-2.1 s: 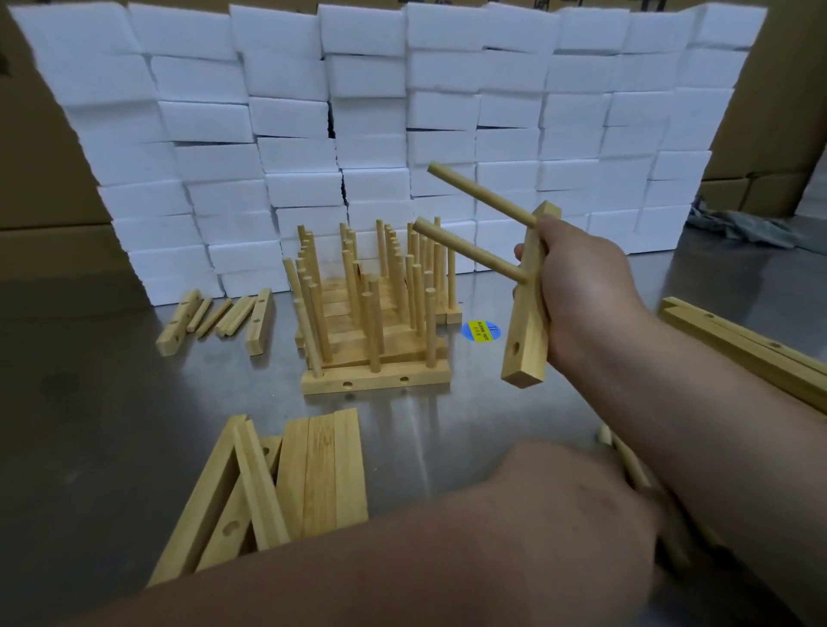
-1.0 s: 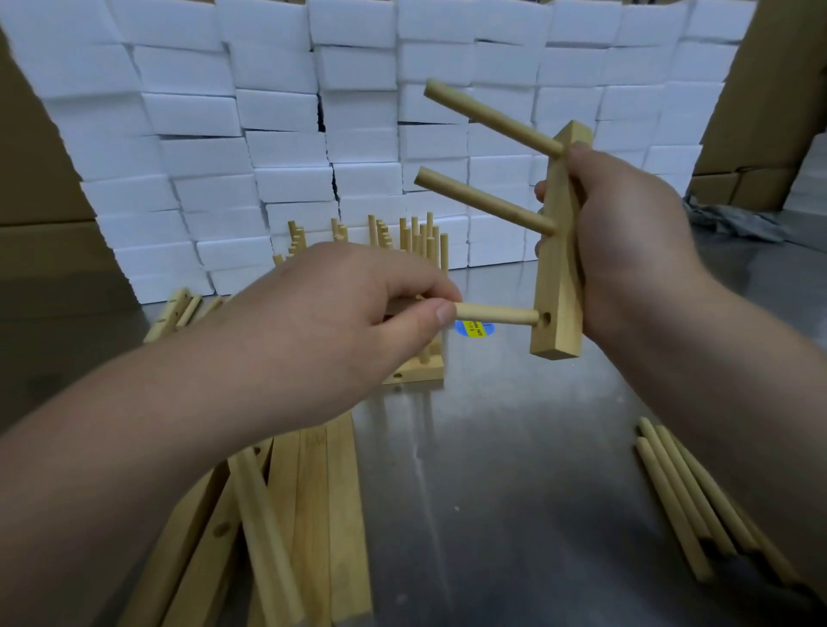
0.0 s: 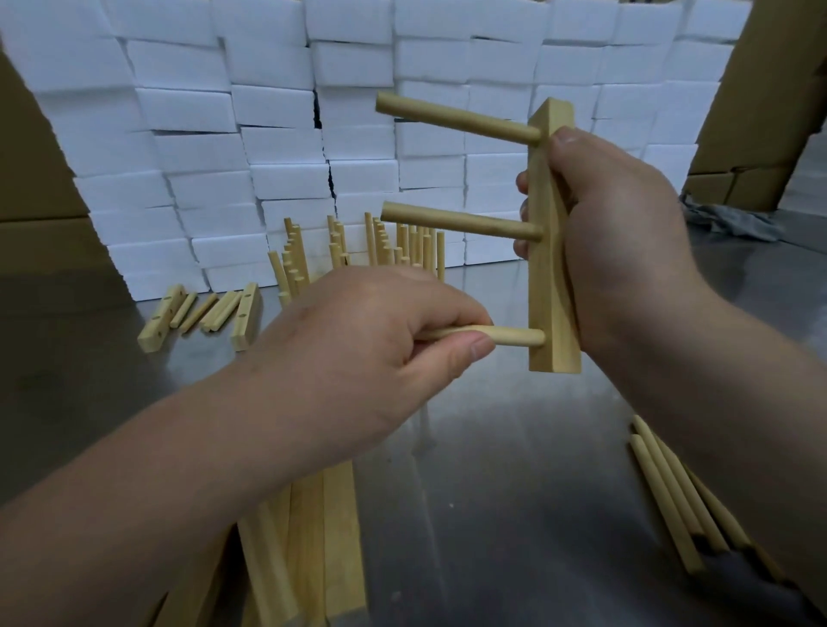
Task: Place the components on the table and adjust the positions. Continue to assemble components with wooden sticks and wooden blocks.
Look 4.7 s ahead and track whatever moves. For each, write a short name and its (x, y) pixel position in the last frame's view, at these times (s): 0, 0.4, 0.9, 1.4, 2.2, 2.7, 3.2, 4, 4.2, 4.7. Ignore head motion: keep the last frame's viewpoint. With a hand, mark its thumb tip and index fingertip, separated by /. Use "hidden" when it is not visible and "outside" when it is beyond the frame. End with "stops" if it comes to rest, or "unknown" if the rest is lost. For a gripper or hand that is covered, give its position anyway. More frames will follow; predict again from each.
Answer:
wooden block with pegs: (552, 238) (544, 255) (547, 263) hidden (354, 227) (427, 115) (483, 266) (430, 299) stops
wooden dowel: hidden hidden (498, 247) (483, 273) (414, 179) (540, 77) (536, 228) (451, 263) stops
left hand: (496, 334)/(505, 344) (497, 333)/(486, 375) (445, 298)/(472, 343) (490, 298)/(524, 357) (374, 231)/(403, 264) (433, 286)/(451, 311) (476, 426)/(426, 444) (478, 431)/(432, 445) (483, 432)/(436, 442) (478, 433)/(429, 441)
right hand: (549, 137)/(520, 167) (535, 158)/(504, 167) (535, 189)/(506, 199) (469, 242)/(432, 258) (371, 285)/(376, 294) (485, 183)/(481, 214) (519, 284)/(521, 294) (466, 317)/(477, 307) (466, 316)/(471, 311) (605, 272)/(604, 281)

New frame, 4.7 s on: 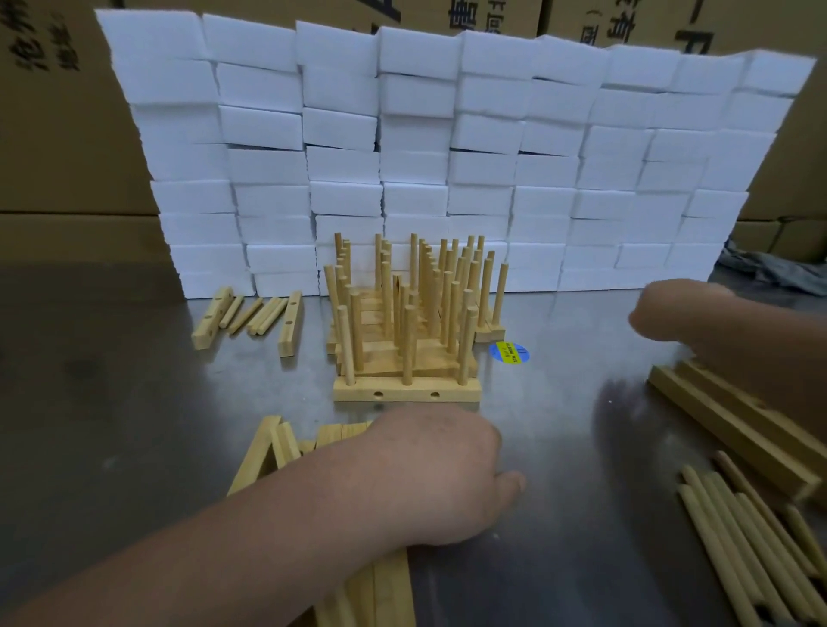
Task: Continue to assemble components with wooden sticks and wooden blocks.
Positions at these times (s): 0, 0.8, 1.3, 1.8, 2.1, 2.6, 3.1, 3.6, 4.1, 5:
wooden block with holes: (393, 573) (393, 573) (389, 529) (383, 527) (377, 526) (474, 447) (419, 388) (437, 372) (429, 370) (431, 412)
wooden dowel: (715, 553) (715, 553) (715, 553) (625, 569) (557, 483) (579, 281) (560, 305) (571, 307) (578, 287) (543, 326)
left hand: (524, 465)/(473, 467) (523, 462)/(475, 465) (418, 473)/(404, 422) (420, 466)/(411, 439) (428, 448)/(427, 422) (496, 359)/(509, 365) (461, 275)/(486, 289) (452, 273)/(486, 286) (436, 205)/(481, 239) (451, 247)/(498, 273)
right hand: (649, 313)/(648, 322) (663, 341)/(656, 357) (516, 354)/(559, 368) (554, 493)/(565, 471) (531, 478)/(535, 461) (550, 229)/(569, 256) (520, 272)/(550, 291) (529, 268)/(514, 297) (538, 250)/(523, 282) (493, 311)/(471, 314)

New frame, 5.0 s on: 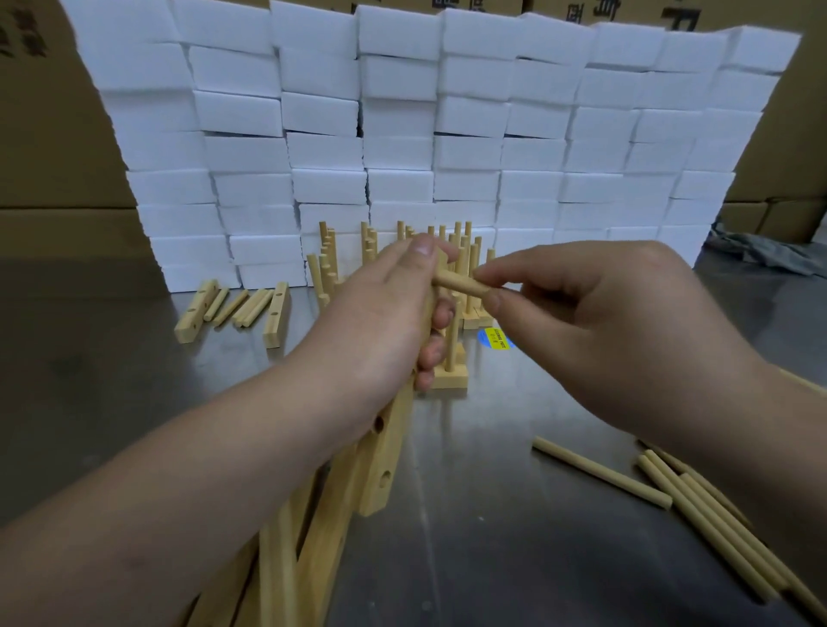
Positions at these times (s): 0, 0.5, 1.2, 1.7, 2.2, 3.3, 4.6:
wooden block with holes: (403, 394) (386, 426) (411, 392) (394, 378) (388, 400) (406, 358) (574, 230)
wooden dowel: (498, 295) (505, 314) (548, 241) (507, 275) (496, 291) (399, 185) (502, 130)
wooden dowel: (601, 472) (601, 472) (601, 472) (601, 472) (601, 472) hidden (485, 262)
left hand: (430, 229)/(479, 254) (434, 234)/(453, 298) (434, 239)/(479, 293) (419, 229)/(451, 279) (424, 233)/(459, 270) (359, 219)/(421, 267) (436, 291)/(436, 322)
right hand: (472, 293)/(451, 297) (470, 312)/(471, 325) (508, 213)/(504, 227) (490, 270)/(496, 291) (476, 294)/(479, 306) (369, 375)/(368, 433) (574, 242)/(548, 254)

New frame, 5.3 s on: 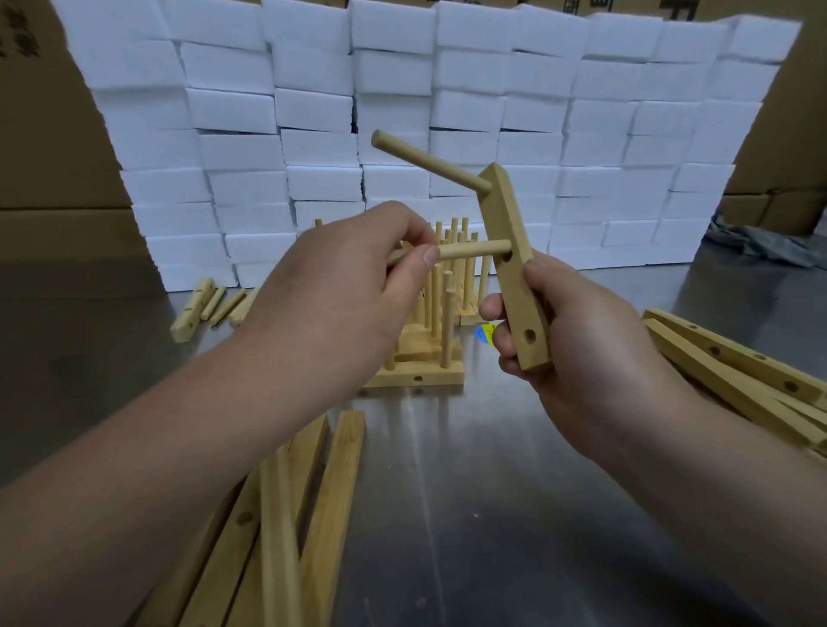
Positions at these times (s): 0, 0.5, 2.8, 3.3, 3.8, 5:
wooden block with holes: (514, 265) (510, 267) (559, 244) (597, 213) (563, 230) (554, 254)
wooden dowel: (432, 163) (418, 170) (494, 154) (532, 113) (489, 136) (465, 167)
wooden dowel: (448, 251) (441, 259) (496, 212) (526, 175) (488, 202) (471, 245)
wooden dowel: hidden hidden hidden (533, 361) (485, 273) (484, 336)
wooden dowel: hidden hidden hidden (620, 540) (560, 566) (351, 612)
left hand: (439, 243)/(448, 254) (452, 256)/(456, 265) unknown
right hand: (516, 261)/(479, 253) (511, 264)/(466, 243) (567, 243)/(548, 228) (593, 215)/(569, 200) (560, 230)/(540, 202) (550, 250)/(531, 217)

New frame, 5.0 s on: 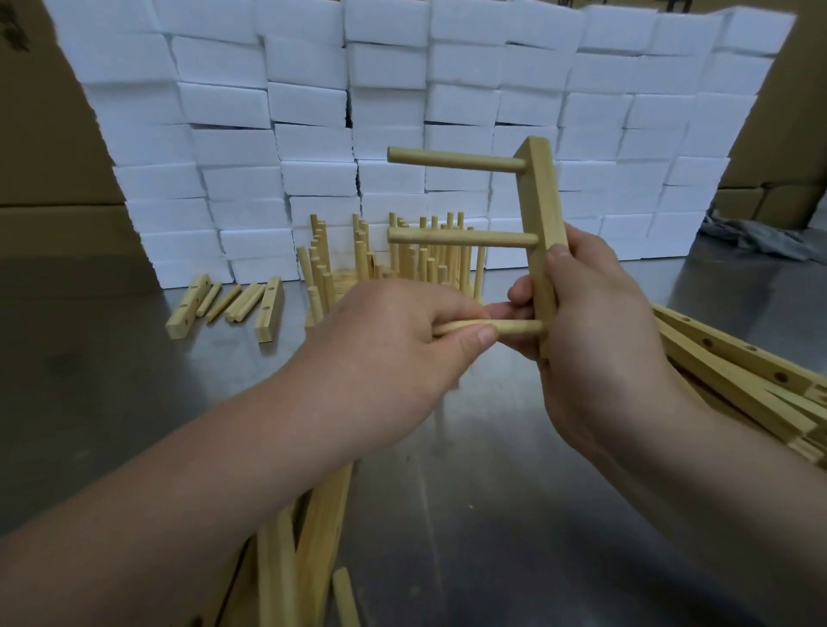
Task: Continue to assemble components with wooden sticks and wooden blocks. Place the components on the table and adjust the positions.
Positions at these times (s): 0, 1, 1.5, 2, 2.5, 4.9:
wooden block with holes: (544, 246) (518, 347) (504, 385) (488, 377) (477, 365) (478, 363)
wooden dowel: (456, 160) (550, 225) (459, 292) (470, 295) (459, 286) (453, 284)
wooden dowel: (463, 238) (539, 255) (472, 323) (487, 322) (476, 312) (467, 303)
wooden dowel: (476, 328) (529, 302) (500, 370) (514, 359) (501, 349) (489, 337)
wooden block with holes: (277, 540) (277, 540) (277, 540) (277, 540) (277, 540) (312, 473)
left hand: (509, 322)/(532, 344) (467, 296)/(453, 315) (479, 346)/(453, 368) (481, 366)/(452, 386) (477, 366)/(443, 385) (658, 570)/(670, 442)
right hand: (542, 243)/(523, 210) (523, 338)/(514, 348) (510, 369)/(507, 390) (546, 338)/(529, 344) (482, 396)/(525, 404) (484, 299)/(482, 271)

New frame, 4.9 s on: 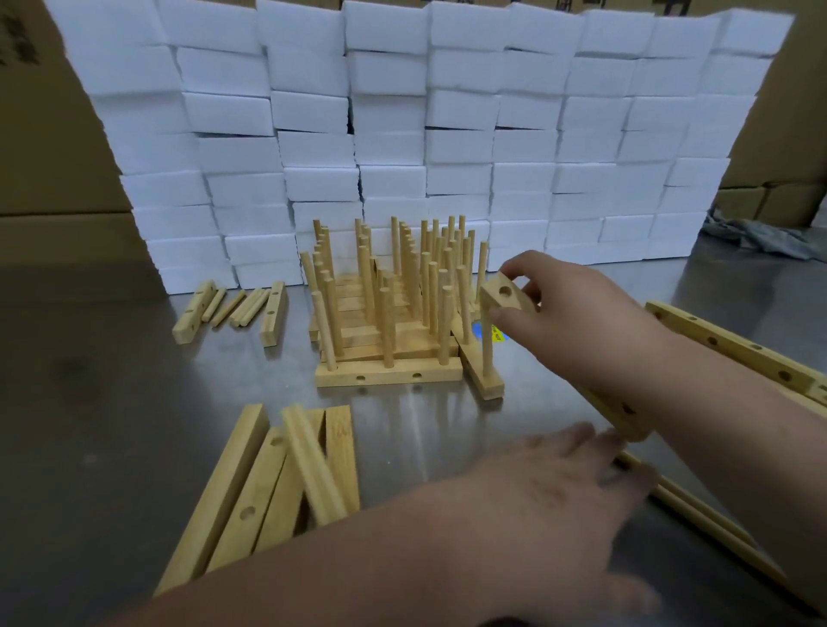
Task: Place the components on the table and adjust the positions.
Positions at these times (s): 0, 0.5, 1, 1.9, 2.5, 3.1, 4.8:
wooden block with holes: (565, 356) (569, 353) (582, 341) (550, 339) (555, 341) (557, 345) (561, 337)
wooden dowel: hidden hidden (495, 338) (456, 251) (462, 252) (466, 257) (470, 256)
wooden block with holes: (318, 476) (361, 486) (416, 499) stops
right hand: (486, 302)/(484, 275) (494, 294)/(494, 280) (514, 259)/(524, 258) (517, 233)/(477, 220) (522, 227)/(485, 228) (523, 227)/(485, 229) (532, 212)/(498, 215)

